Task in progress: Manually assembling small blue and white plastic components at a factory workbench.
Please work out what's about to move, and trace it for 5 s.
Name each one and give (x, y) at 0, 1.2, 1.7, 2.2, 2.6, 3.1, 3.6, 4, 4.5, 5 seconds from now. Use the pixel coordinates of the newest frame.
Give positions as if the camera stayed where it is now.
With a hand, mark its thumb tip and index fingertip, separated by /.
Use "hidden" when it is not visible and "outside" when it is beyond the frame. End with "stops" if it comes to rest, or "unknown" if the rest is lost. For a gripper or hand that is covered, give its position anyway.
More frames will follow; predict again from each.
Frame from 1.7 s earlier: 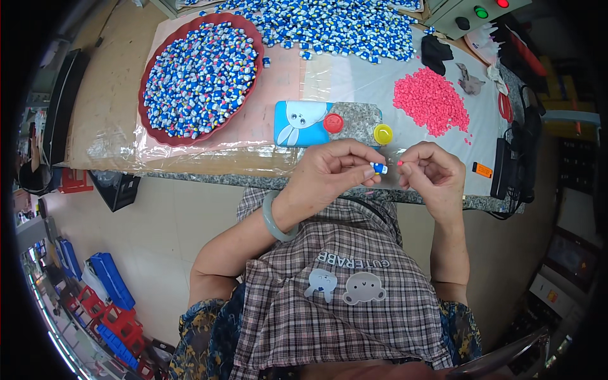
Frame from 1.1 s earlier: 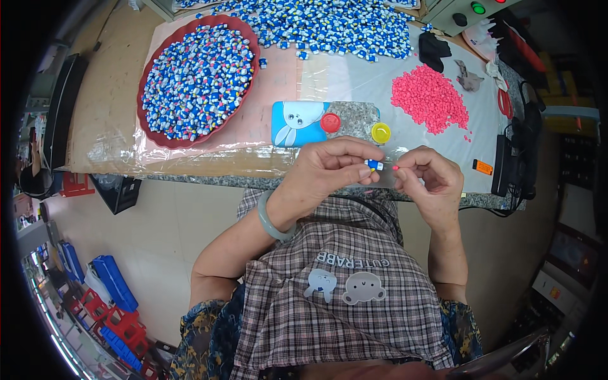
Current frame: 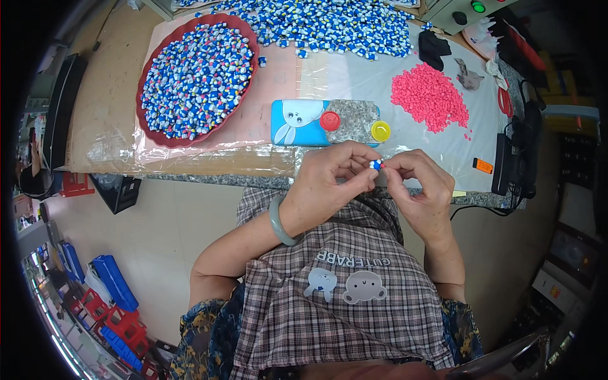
small blue and white plastic component: (376, 164) (378, 172) (231, 88) hidden hidden hidden hidden hidden hidden hidden
small blue and white plastic component: hidden hidden hidden hidden hidden (378, 161) (370, 187) (369, 189) (369, 185) (371, 174)
tiny pink plastic part: hidden hidden hidden hidden hidden hidden hidden (383, 180) (385, 173) (393, 140)
left hand: (374, 175)/(376, 156) (374, 179)/(379, 164) (236, 97)/(232, 80) (291, 63)/(299, 51) (298, 52)/(301, 51) (381, 167)/(387, 163) (379, 175)/(380, 177) (379, 177)/(377, 183) (377, 173)/(377, 176) (365, 174)/(380, 169)
right hand: (389, 170)/(391, 163) (387, 171)/(392, 166) (433, 136)/(435, 132) (431, 135)/(435, 134) (428, 133)/(431, 129) (404, 168)/(409, 160) (388, 182)/(390, 171) (388, 184)/(388, 175) (391, 171)/(393, 166) (397, 139)/(399, 135)

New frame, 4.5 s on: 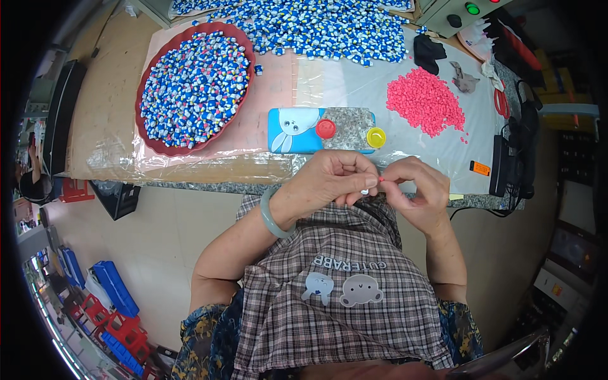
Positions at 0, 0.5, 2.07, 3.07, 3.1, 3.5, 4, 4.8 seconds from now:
small blue and white plastic component: (365, 191) (367, 180) (375, 182) (374, 178) (374, 180) (273, 109) hidden hidden
tiny pink plastic part: (381, 179) (389, 146) (387, 180) (378, 176) (378, 178) hidden hidden hidden
left hand: (372, 178)/(373, 182) (362, 180)/(376, 175) (368, 181)/(375, 173) (367, 185)/(373, 172) (367, 185)/(373, 173) (271, 121)/(273, 107) (320, 67)/(329, 60) (367, 68)/(368, 67)
right hand: (387, 177)/(388, 171) (393, 145)/(395, 140) (391, 181)/(391, 176) (380, 180)/(383, 174) (379, 181)/(382, 175) (411, 142)/(414, 136) (416, 126)/(419, 125) (404, 148)/(406, 148)

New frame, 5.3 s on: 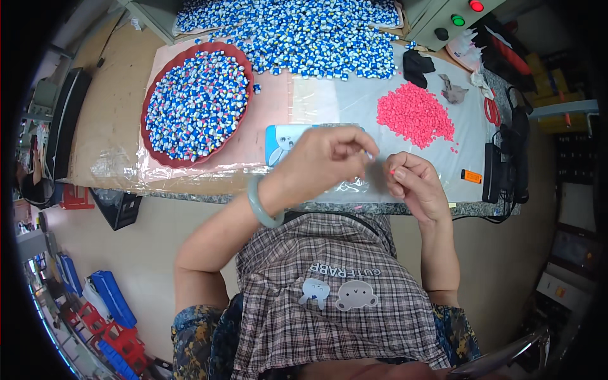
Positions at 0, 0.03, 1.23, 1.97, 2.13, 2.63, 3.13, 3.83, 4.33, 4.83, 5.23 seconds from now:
small blue and white plastic component: (369, 155) (361, 160) (352, 208) (357, 196) (357, 195) (360, 184) (360, 186) hidden hidden hidden hidden
tiny pink plastic part: (391, 172) (390, 173) (366, 196) (377, 159) (378, 159) (374, 183) hidden hidden hidden hidden hidden
left hand: (364, 161)/(374, 155) (365, 166)/(373, 161) (361, 192)/(364, 194) (351, 196)/(363, 188) (351, 195)/(362, 187) (355, 189)/(358, 175) (355, 191)/(357, 180) (208, 117)/(206, 103) (297, 78)/(303, 75) (306, 82)/(311, 78) (310, 110)/(312, 99)
right hand: (395, 170)/(393, 173) (393, 171)/(391, 174) (370, 193)/(373, 188) (382, 158)/(384, 153) (383, 159)/(385, 154) (377, 184)/(375, 180) (370, 188)/(373, 181) (402, 144)/(405, 140) (403, 139)/(405, 137) (396, 136)/(398, 132) (398, 135)/(400, 132)

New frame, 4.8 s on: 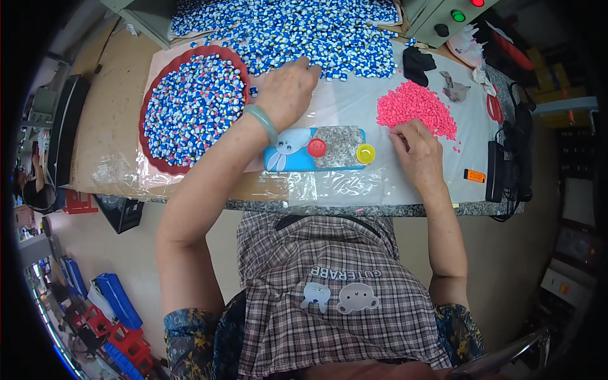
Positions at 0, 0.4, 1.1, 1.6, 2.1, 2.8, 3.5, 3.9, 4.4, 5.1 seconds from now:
small blue and white plastic component: hidden (306, 104) (353, 199) (357, 197) (362, 213) (361, 211) (360, 210) (361, 194) (362, 192) (273, 142)
tiny pink plastic part: hidden hidden hidden (372, 197) (368, 204) (380, 160) (384, 170) (387, 176) (370, 192) hidden
left hand: (304, 83)/(309, 78) (307, 112)/(309, 101) (356, 206)/(361, 200) (365, 204)/(365, 198) (363, 208)/(363, 206) (358, 208)/(365, 207) (354, 211)/(364, 204) (354, 201)/(362, 190) (356, 195)/(358, 185) (350, 205)/(356, 198)
right hand: (397, 135)/(399, 132) (399, 135)/(401, 131) (391, 177)/(389, 175) (374, 198)/(377, 191) (372, 204)/(373, 199) (384, 162)/(387, 158) (384, 160)/(384, 155) (388, 177)/(388, 173) (376, 194)/(377, 189) (366, 198)/(374, 193)

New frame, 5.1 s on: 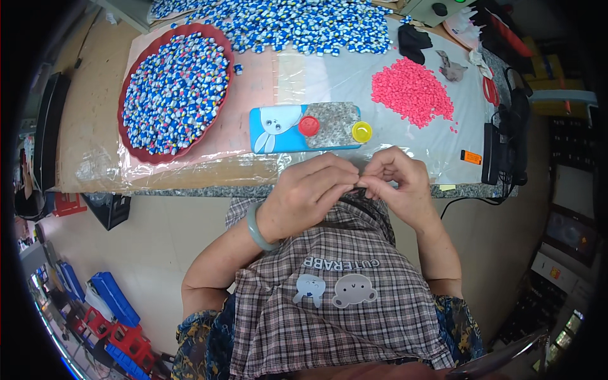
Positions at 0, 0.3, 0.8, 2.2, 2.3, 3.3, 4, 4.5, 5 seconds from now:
small blue and white plastic component: (262, 119) (223, 101) hidden hidden hidden hidden hidden hidden hidden
small blue and white plastic component: hidden hidden hidden (361, 187) (360, 187) (360, 181) (360, 169) (358, 170) (309, 141)
tiny pink plastic part: hidden hidden hidden hidden hidden (377, 139) (377, 166) (364, 167) hidden
left hand: (347, 187)/(354, 180) (230, 114)/(225, 100) (298, 53)/(305, 46) (359, 180)/(358, 179) (360, 179)/(359, 179) (355, 178)/(364, 173) (352, 174)/(358, 161) (353, 176)/(357, 163) (293, 145)/(295, 133)
right hand: (363, 180)/(371, 174) (402, 134)/(405, 128) (410, 123)/(411, 119) (371, 179)/(373, 171) (370, 179)/(373, 172) (381, 140)/(384, 136) (380, 166)/(382, 162) (372, 174)/(372, 168) (381, 160)/(386, 155)

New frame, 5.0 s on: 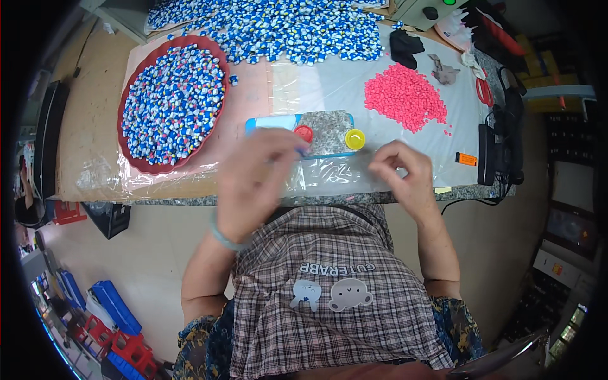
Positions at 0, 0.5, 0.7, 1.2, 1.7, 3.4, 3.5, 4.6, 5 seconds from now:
small blue and white plastic component: hidden hidden hidden hidden hidden (349, 179) (350, 179) (351, 196) (356, 184)
left hand: (287, 155)/(289, 144) (271, 77)/(281, 64) (304, 63)/(309, 60) (315, 64)/(319, 62) (315, 56)/(321, 51) (352, 186)/(356, 176) (354, 185)/(356, 176) (355, 184)/(357, 186) (351, 187)/(359, 177)
right hand: (375, 166)/(380, 161) (412, 132)/(415, 128) (408, 135)/(410, 131) (408, 125)/(409, 118) (410, 122)/(410, 116) (375, 173)/(374, 170) (374, 176)/(374, 173) (367, 183)/(366, 179) (375, 165)/(377, 161)

